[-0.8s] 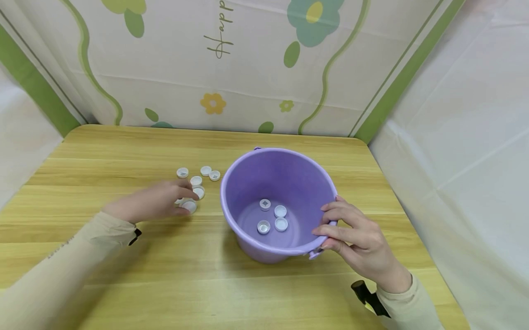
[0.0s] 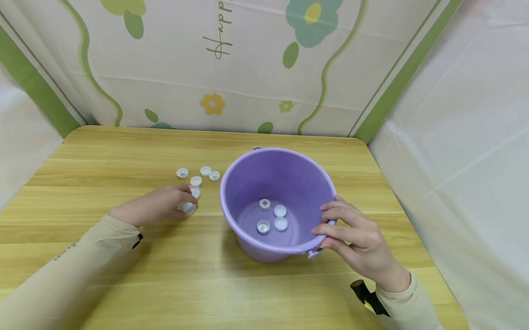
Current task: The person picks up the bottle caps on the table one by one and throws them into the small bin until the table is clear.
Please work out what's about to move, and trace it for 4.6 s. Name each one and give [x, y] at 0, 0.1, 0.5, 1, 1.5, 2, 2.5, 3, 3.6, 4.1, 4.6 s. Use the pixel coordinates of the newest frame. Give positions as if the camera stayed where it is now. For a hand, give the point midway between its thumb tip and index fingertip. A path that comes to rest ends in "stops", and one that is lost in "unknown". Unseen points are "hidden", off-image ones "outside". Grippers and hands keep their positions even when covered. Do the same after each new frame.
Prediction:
wide translucent white bottle cap: [188, 208] [187, 208] [187, 212] [186, 215] [188, 220] [186, 214] [182, 186] [213, 166] [258, 167] [265, 178] [254, 219]
left hand: [187, 215] [187, 215] [186, 219] [186, 222] [187, 228] [188, 221] [186, 192] [218, 172] [261, 176] [266, 187] [263, 190]

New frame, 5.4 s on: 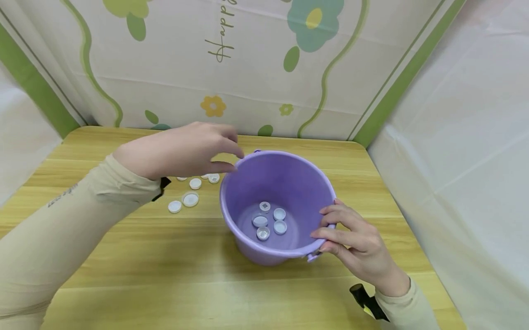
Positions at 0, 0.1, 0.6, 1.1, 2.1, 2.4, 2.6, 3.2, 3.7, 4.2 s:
left hand: [235, 168] [225, 164] [186, 174] [174, 190] [190, 206] [192, 207] [193, 207] stops

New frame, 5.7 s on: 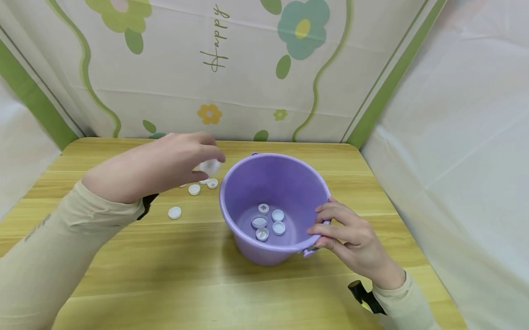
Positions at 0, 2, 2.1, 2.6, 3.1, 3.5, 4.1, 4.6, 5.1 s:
wide translucent white bottle cap: [210, 167] [244, 208] stops
left hand: [212, 175] [248, 170] [243, 167] [200, 168] [174, 190] [175, 208] [174, 220] [170, 222] [174, 217]

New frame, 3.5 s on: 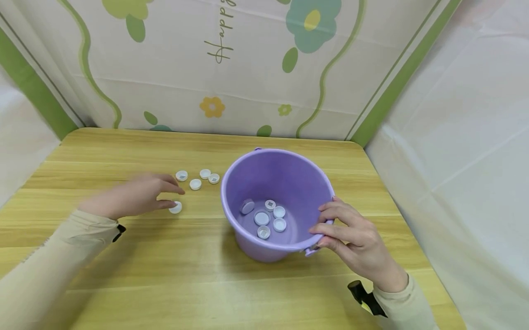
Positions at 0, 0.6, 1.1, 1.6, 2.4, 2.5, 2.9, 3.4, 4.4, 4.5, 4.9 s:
white bottle cap: [175, 207] [175, 207] [175, 209] [176, 211] [179, 210] [179, 206] [185, 174] [230, 170] [253, 192] [253, 192] [254, 226]
left hand: [176, 204] [174, 216] [170, 218] [175, 213] [177, 217] [176, 214] [186, 183] [229, 178] [252, 201] stops

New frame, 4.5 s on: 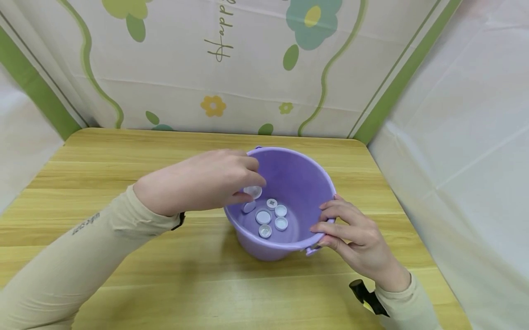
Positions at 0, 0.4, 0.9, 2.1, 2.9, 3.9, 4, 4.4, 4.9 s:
white bottle cap: [253, 191] [257, 225] stops
left hand: [252, 199] [254, 199] [240, 181] [184, 160] [188, 174] [187, 180] stops

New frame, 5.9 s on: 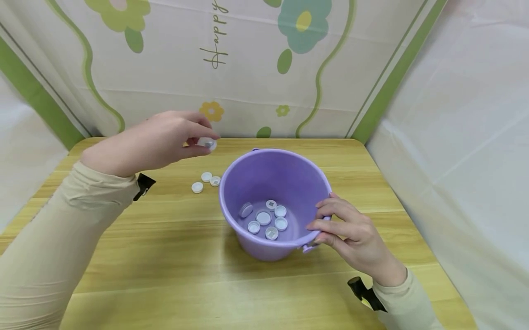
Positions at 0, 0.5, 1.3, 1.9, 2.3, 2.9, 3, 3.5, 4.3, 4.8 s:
white bottle cap with dark inner mark: [207, 144] [245, 146] [273, 178] [252, 205] stops
left hand: [212, 150] [250, 154] [273, 189] [270, 178] [262, 166] [213, 148] [207, 152] [196, 174] [200, 189] [199, 191]

